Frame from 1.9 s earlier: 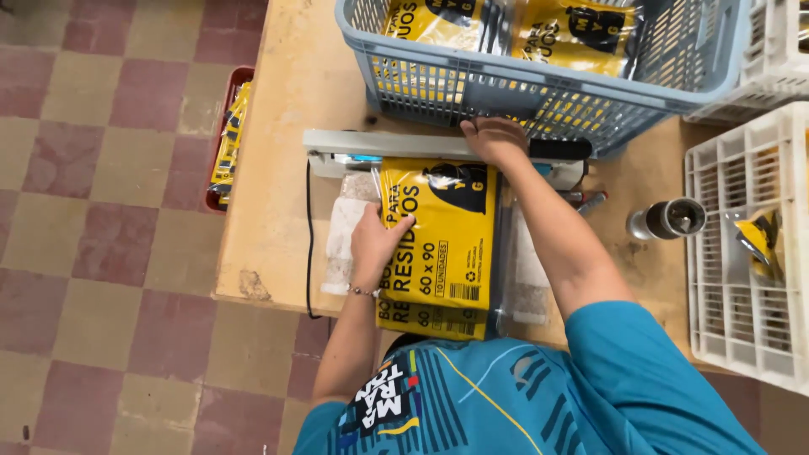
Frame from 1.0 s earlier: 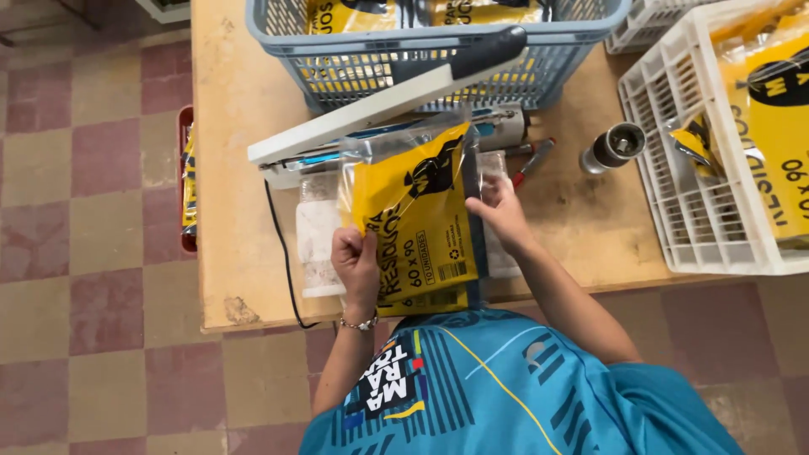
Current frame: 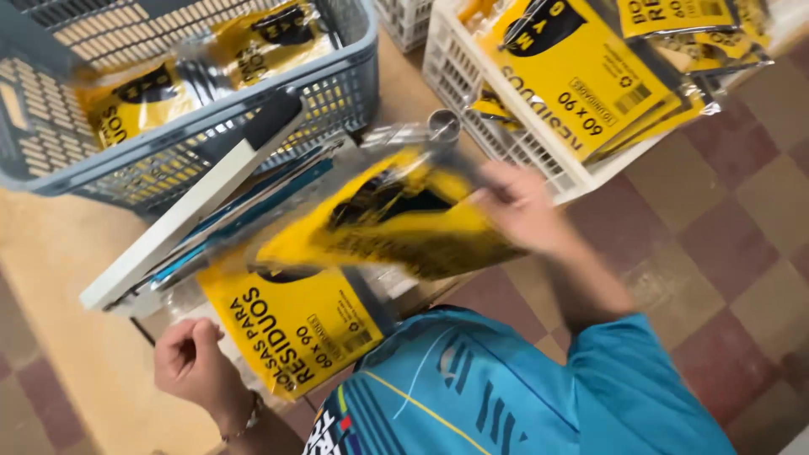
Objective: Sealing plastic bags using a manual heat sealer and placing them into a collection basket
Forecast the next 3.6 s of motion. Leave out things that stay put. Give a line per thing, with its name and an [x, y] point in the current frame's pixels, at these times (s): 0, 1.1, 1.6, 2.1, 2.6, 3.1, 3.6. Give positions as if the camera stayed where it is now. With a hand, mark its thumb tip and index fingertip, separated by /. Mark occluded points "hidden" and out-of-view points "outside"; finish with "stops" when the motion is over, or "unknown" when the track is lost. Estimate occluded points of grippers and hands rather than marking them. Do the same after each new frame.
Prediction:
white heat sealer lever with black grip: [196, 202] [196, 202] [196, 202] [196, 202] [228, 197] [233, 207] [236, 208]
yellow pack of trash bags: [398, 215] [518, 109] stops
yellow pack of trash bags: [297, 313] [299, 291] [289, 282] [264, 276] [275, 274] [270, 270] [261, 271]
left hand: [204, 323]/[205, 323] [247, 310]/[220, 312] [214, 275]/[211, 282] [206, 267]/[193, 273] [199, 268]/[192, 274] [221, 284]/[215, 289] [231, 272]/[225, 286]
right hand: [477, 188]/[473, 180] [324, 195]/[328, 173] [311, 172]/[314, 168] [269, 185]/[271, 184] [222, 174]/[248, 173] [239, 179]/[263, 179] [250, 179]/[269, 181]

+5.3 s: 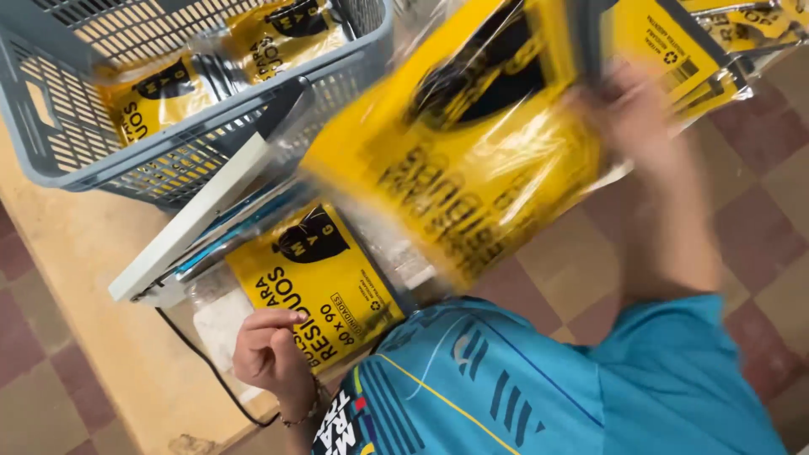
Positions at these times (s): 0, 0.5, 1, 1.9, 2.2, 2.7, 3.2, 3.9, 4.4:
white heat sealer lever with black grip: [212, 198] [212, 198] [212, 198] [231, 181] [240, 200] [247, 202] [252, 201] [235, 187] [226, 187]
yellow pack of trash bags: [461, 133] [566, 18] [467, 96] stops
yellow pack of trash bags: [316, 284] [316, 284] [324, 272] [310, 260] [303, 269] [303, 267] [299, 269] [309, 263] [334, 253]
left hand: [276, 322]/[292, 339] [257, 293]/[256, 300] [249, 269]/[243, 277] [226, 261]/[218, 268] [231, 260]/[223, 269] [250, 272]/[252, 283] [267, 265]/[252, 284] [276, 265]/[270, 285] [310, 292]/[304, 293]
right hand: [569, 100]/[567, 85] outside [348, 183]/[349, 161] [225, 161]/[254, 158] [248, 174]/[273, 167] [255, 177]/[277, 171] [254, 176]/[285, 173] [243, 181]/[243, 176] [360, 217]/[368, 206]

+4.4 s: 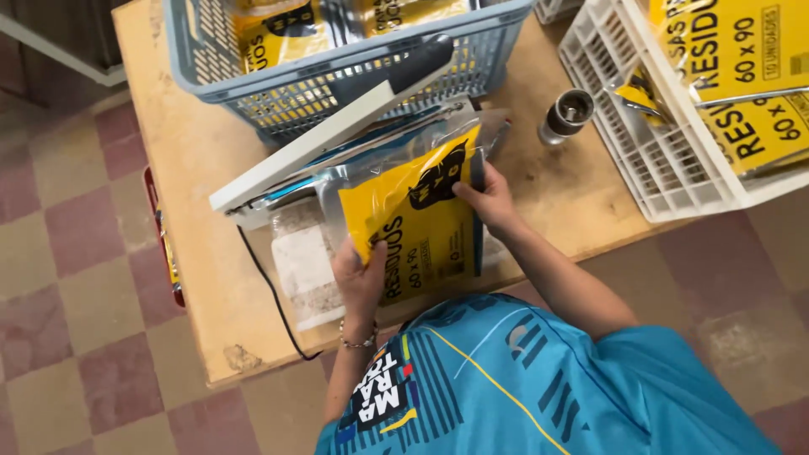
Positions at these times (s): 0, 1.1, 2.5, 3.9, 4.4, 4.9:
yellow pack of trash bags: [411, 212] hidden outside stops
yellow pack of trash bags: [411, 13] [411, 13] [429, 28] outside outside [402, 244]
left hand: [380, 243]/[374, 243] [369, 217]/[375, 231] [507, 191]/[496, 194] [524, 208]/[519, 209] [414, 131]/[462, 153] [375, 244]/[355, 226]

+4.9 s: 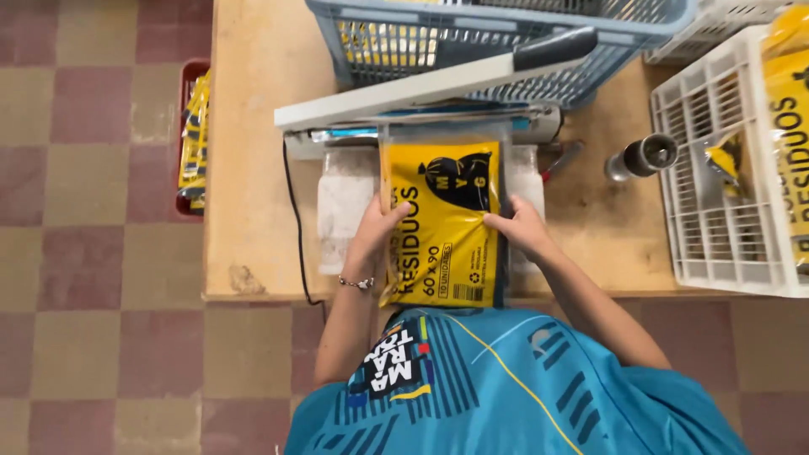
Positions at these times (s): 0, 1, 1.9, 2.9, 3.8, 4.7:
white heat sealer lever with black grip: [437, 82] [437, 82] [437, 82] [426, 117] [430, 118] [446, 80]
yellow pack of trash bags: [442, 217] [430, 219] [430, 186] [428, 193] [438, 178] [437, 192]
left hand: [428, 206]/[408, 183] [357, 168]/[352, 171] [352, 144]/[347, 154] [368, 164]/[361, 175] [405, 171]/[400, 174] [411, 181]/[394, 181]
right hand: [469, 216]/[484, 211] [486, 141]/[493, 138] [472, 105]/[481, 120] [445, 94]/[455, 104] [449, 95]/[465, 116] [470, 100]/[458, 81]

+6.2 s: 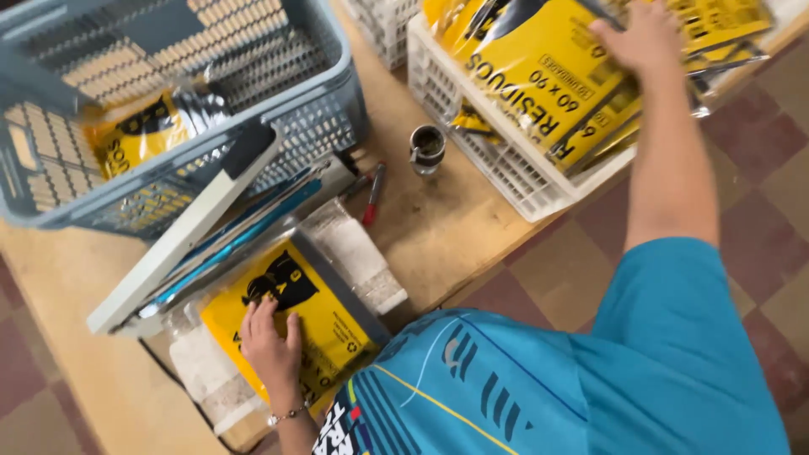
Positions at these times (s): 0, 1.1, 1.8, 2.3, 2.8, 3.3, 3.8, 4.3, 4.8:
white heat sealer lever with black grip: [187, 227] [187, 227] [187, 227] [188, 228] [239, 232] [239, 239] [241, 238] [236, 237] [180, 241]
yellow pack of trash bags: [550, 61] hidden hidden hidden hidden hidden hidden hidden [470, 106]
yellow pack of trash bags: [291, 316] [296, 323] [289, 294] [292, 292] [289, 301] [288, 305] [281, 304] [288, 303] [267, 307]
left hand: [292, 316]/[275, 302] [241, 335]/[202, 341] [210, 296]/[201, 309] [198, 304]/[193, 313] [201, 301]/[193, 311] [240, 327]/[228, 341] [245, 332]/[217, 345] [361, 352]/[323, 312] [315, 332]/[313, 320]
right hand: [591, 24]/[630, 7] [290, 225]/[292, 223] [292, 190]/[296, 187] [173, 209]/[196, 211] [232, 208]/[259, 203] [238, 211]/[261, 210] [244, 205]/[266, 209] [240, 203]/[266, 209] [192, 203]/[182, 213]

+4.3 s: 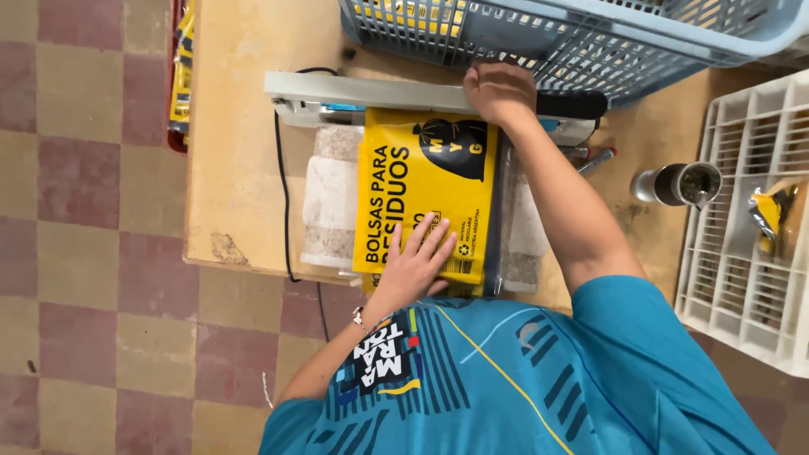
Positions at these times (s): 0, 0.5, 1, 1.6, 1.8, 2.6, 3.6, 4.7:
white heat sealer lever with black grip: [436, 97] [449, 85] [452, 82] [452, 82] [452, 82] [452, 82] [452, 82] [446, 88]
yellow pack of trash bags: [426, 195] [425, 193] [451, 211] outside hidden hidden hidden hidden
yellow pack of trash bags: [423, 289] [423, 289] [423, 289] [423, 289] [423, 289] [423, 217] [421, 203] [409, 195]
left hand: [448, 286]/[456, 234] [442, 248]/[451, 238] [463, 272]/[473, 264] [389, 225]/[374, 206] [379, 210]/[349, 191] [378, 204]/[356, 186] [352, 127]/[347, 135] [357, 137]/[353, 149]
right hand: [469, 68]/[481, 93] [489, 54]/[470, 56] [480, 198]/[494, 190] outside unknown

